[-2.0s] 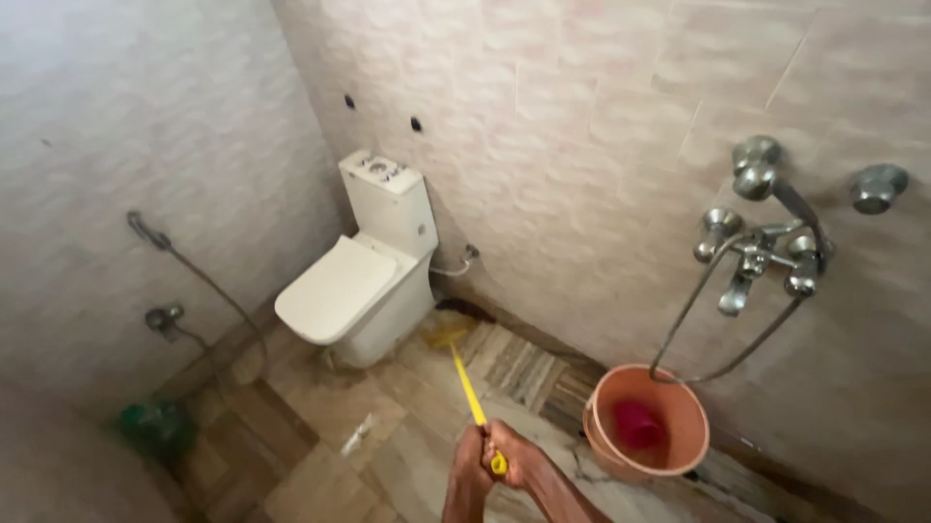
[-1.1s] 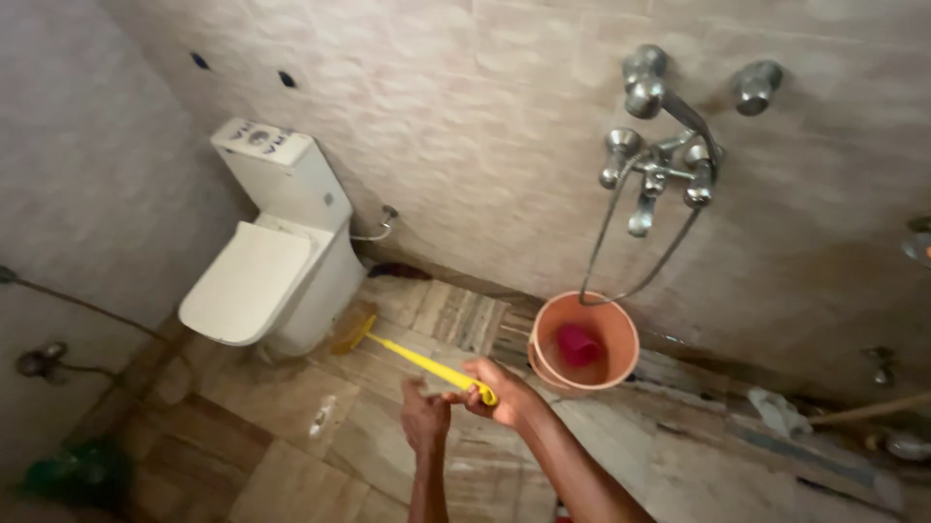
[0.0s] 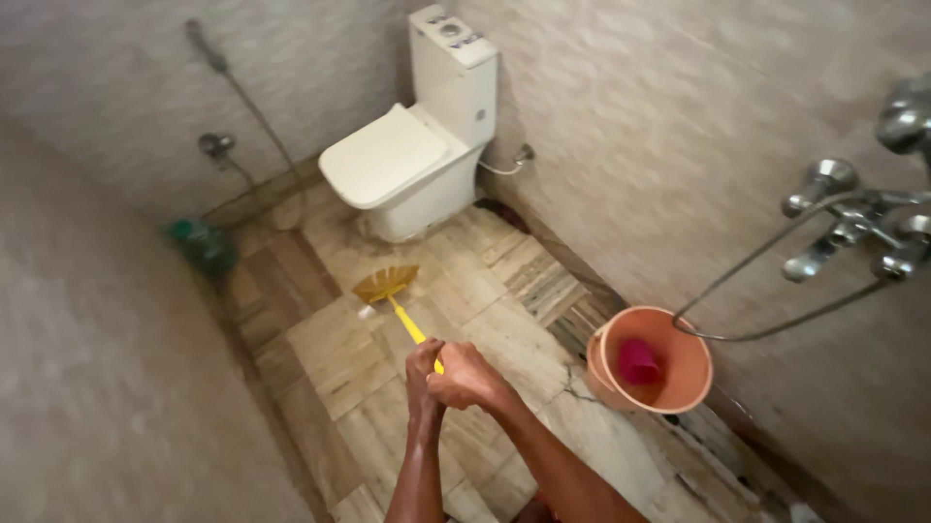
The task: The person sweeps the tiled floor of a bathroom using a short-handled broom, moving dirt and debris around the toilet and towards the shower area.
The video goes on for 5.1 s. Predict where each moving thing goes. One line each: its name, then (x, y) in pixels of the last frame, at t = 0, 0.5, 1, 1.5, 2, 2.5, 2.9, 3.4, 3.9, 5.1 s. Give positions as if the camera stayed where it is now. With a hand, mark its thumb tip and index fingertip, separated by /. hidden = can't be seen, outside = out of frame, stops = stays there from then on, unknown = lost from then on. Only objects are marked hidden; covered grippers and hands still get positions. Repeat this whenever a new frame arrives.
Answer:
yellow-handled broom: (406, 321) (301, 357) (302, 279) (277, 257) (273, 245) (231, 217) (215, 226) (190, 240) (217, 269) (204, 244)
left hand: (449, 356)/(445, 353) (313, 371)/(340, 354) (335, 292)/(332, 284) (335, 244)/(323, 245) (330, 257)/(315, 244) (288, 223)/(275, 216) (192, 179)/(184, 184) (107, 210)/(93, 219) (141, 225)/(127, 237) (217, 188)/(192, 183)
right hand: (439, 379)/(444, 366) (278, 394)/(287, 384) (311, 293)/(316, 294) (305, 246)/(302, 254) (312, 245)/(318, 260) (261, 217)/(273, 229) (145, 151)/(173, 162) (18, 168)/(64, 185) (65, 214)/(104, 215) (149, 148)/(173, 161)

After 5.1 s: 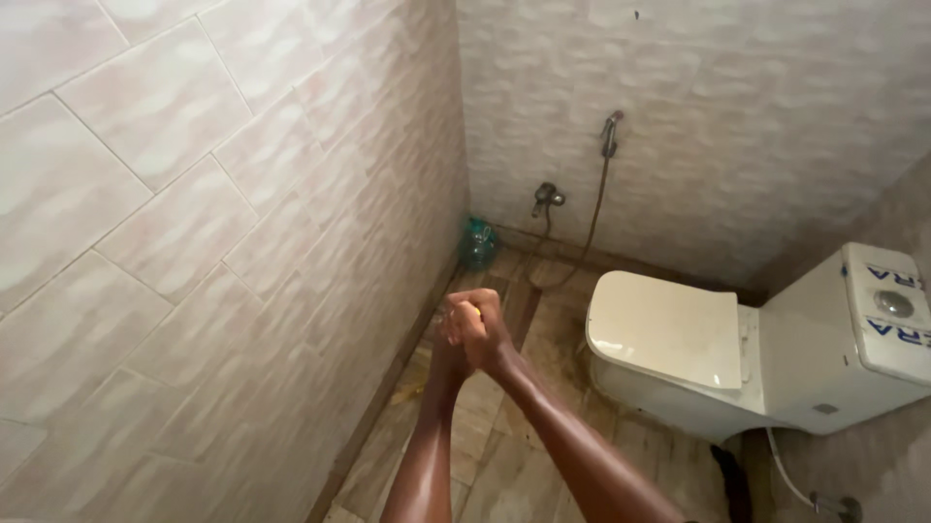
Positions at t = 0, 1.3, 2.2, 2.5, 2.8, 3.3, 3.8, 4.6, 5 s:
yellow-handled broom: (415, 391) (373, 438) (534, 447) (529, 462) (517, 465) (458, 468) (458, 479) (446, 482) (466, 486)
left hand: (487, 326)/(475, 306) (460, 419)/(454, 403) (562, 477)/(561, 446) (551, 474)/(551, 463) (537, 495)/(538, 494) (457, 522)/outside outside outside outside
right hand: (458, 302)/(462, 327) (419, 441)/(422, 446) (584, 506)/(567, 510) outside outside outside outside outside outside

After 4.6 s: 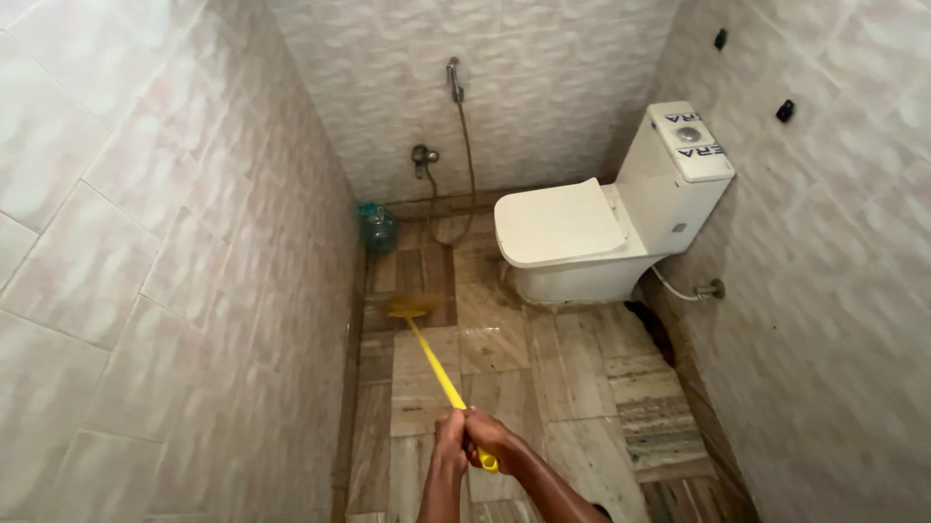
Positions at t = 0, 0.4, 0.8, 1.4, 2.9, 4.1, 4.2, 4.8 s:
yellow-handled broom: (439, 373) (456, 367) (469, 370) (434, 368) (460, 373) (452, 369) (444, 373) (497, 364)
left hand: (469, 404)/(470, 416) (486, 395)/(485, 410) (485, 407)/(488, 420) (461, 384)/(469, 395) (484, 411)/(497, 416) (481, 405)/(490, 412) (483, 405)/(490, 412) (507, 404)/(513, 418)
right hand: (463, 408)/(461, 434) (484, 400)/(482, 425) (475, 412)/(480, 436) (477, 392)/(485, 400) (482, 437)/(476, 438) (481, 427)/(470, 429) (488, 429)/(472, 425) (498, 424)/(495, 432)

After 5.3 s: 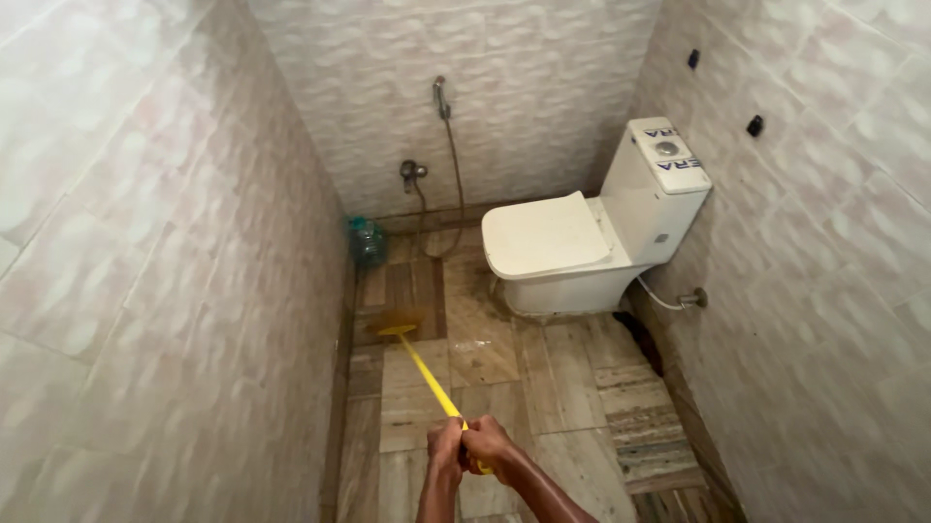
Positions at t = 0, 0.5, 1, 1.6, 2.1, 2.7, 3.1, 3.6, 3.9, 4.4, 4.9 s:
yellow-handled broom: (432, 385) (478, 351) (475, 370) (454, 347) (451, 358) (427, 343) (453, 325) (432, 339) (453, 328) (437, 333) (459, 323)
left hand: (459, 416)/(465, 426) (490, 385)/(487, 403) (466, 414)/(458, 388) (473, 347)/(459, 346) (461, 382)/(472, 373) (473, 331)/(475, 338) (477, 343)/(482, 340) (479, 333)/(477, 332) (477, 346)/(483, 347) (493, 321)/(484, 326) (495, 340)/(486, 318)
right hand: (463, 438)/(459, 448) (492, 403)/(491, 410) (466, 412)/(474, 412) (429, 317)/(445, 355) (462, 386)/(459, 398) (457, 294)/(466, 337) (471, 328)/(466, 356) (458, 288)/(460, 332) (471, 328)/(474, 358) (472, 276)/(466, 323) (485, 315)/(481, 352)

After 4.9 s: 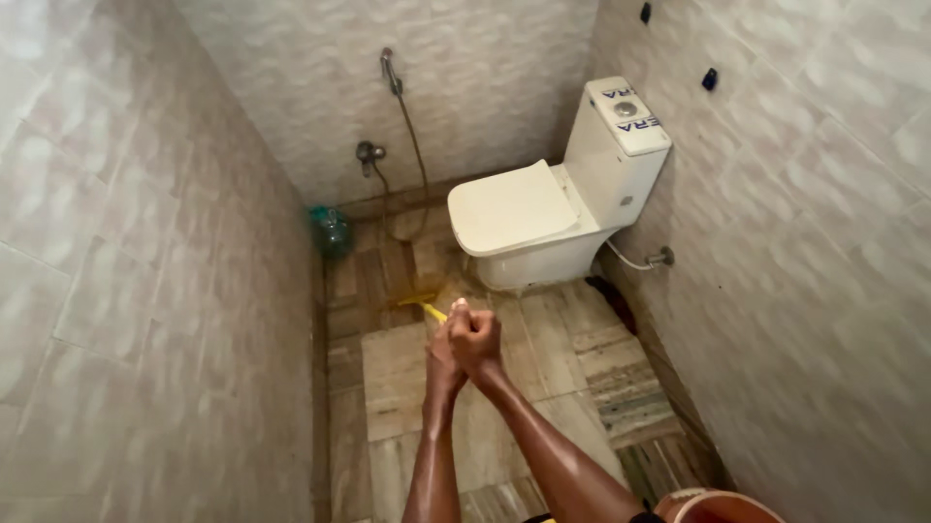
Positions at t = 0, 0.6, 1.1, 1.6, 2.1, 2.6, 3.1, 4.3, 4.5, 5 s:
yellow-handled broom: (435, 312) (440, 330) (431, 324) (406, 349) (434, 330) (405, 344) (446, 321) (444, 332) (455, 333) (523, 323)
left hand: (473, 326)/(462, 304) (458, 327)/(435, 312) (442, 342)/(449, 340) (459, 330)/(454, 331) (454, 354)/(457, 359) (467, 300)/(454, 302) (489, 318)/(493, 322) (494, 324)/(485, 321) (497, 310)/(490, 313) (577, 286)/(568, 292)
right hand: (460, 302)/(460, 339) (411, 305)/(431, 335) (420, 344)/(436, 367) (427, 304)/(435, 343) (437, 353)/(447, 369) (438, 264)/(443, 306) (483, 297)/(487, 329) (480, 294)/(484, 332) (487, 292)/(507, 338) (582, 244)/(571, 295)

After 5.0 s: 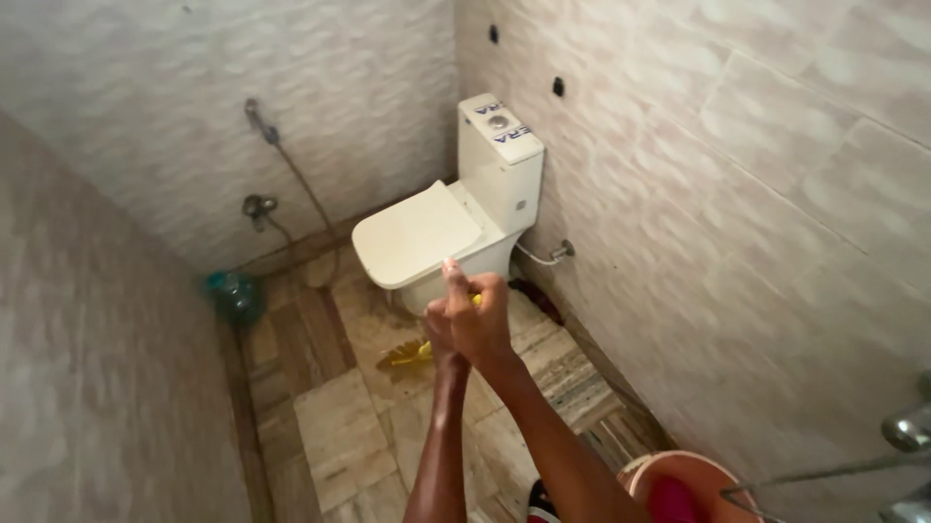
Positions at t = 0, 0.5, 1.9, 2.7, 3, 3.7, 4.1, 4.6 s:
yellow-handled broom: (423, 350) (407, 353) (529, 345) (483, 311) (451, 291) (484, 295) (506, 313) (501, 312)
left hand: (471, 297)/(466, 305) (474, 339)/(469, 348) (543, 373)/(538, 374) (536, 362)/(533, 355) (496, 340)/(495, 335) (545, 342)/(536, 327) (567, 351)/(560, 345) (567, 341)/(552, 336)
right hand: (448, 262)/(454, 312) (433, 317)/(445, 361) (526, 369)/(526, 380) (526, 329)/(515, 356) (470, 303)/(461, 329) (531, 305)/(520, 332) (529, 316)/(519, 339) (537, 312)/(535, 340)

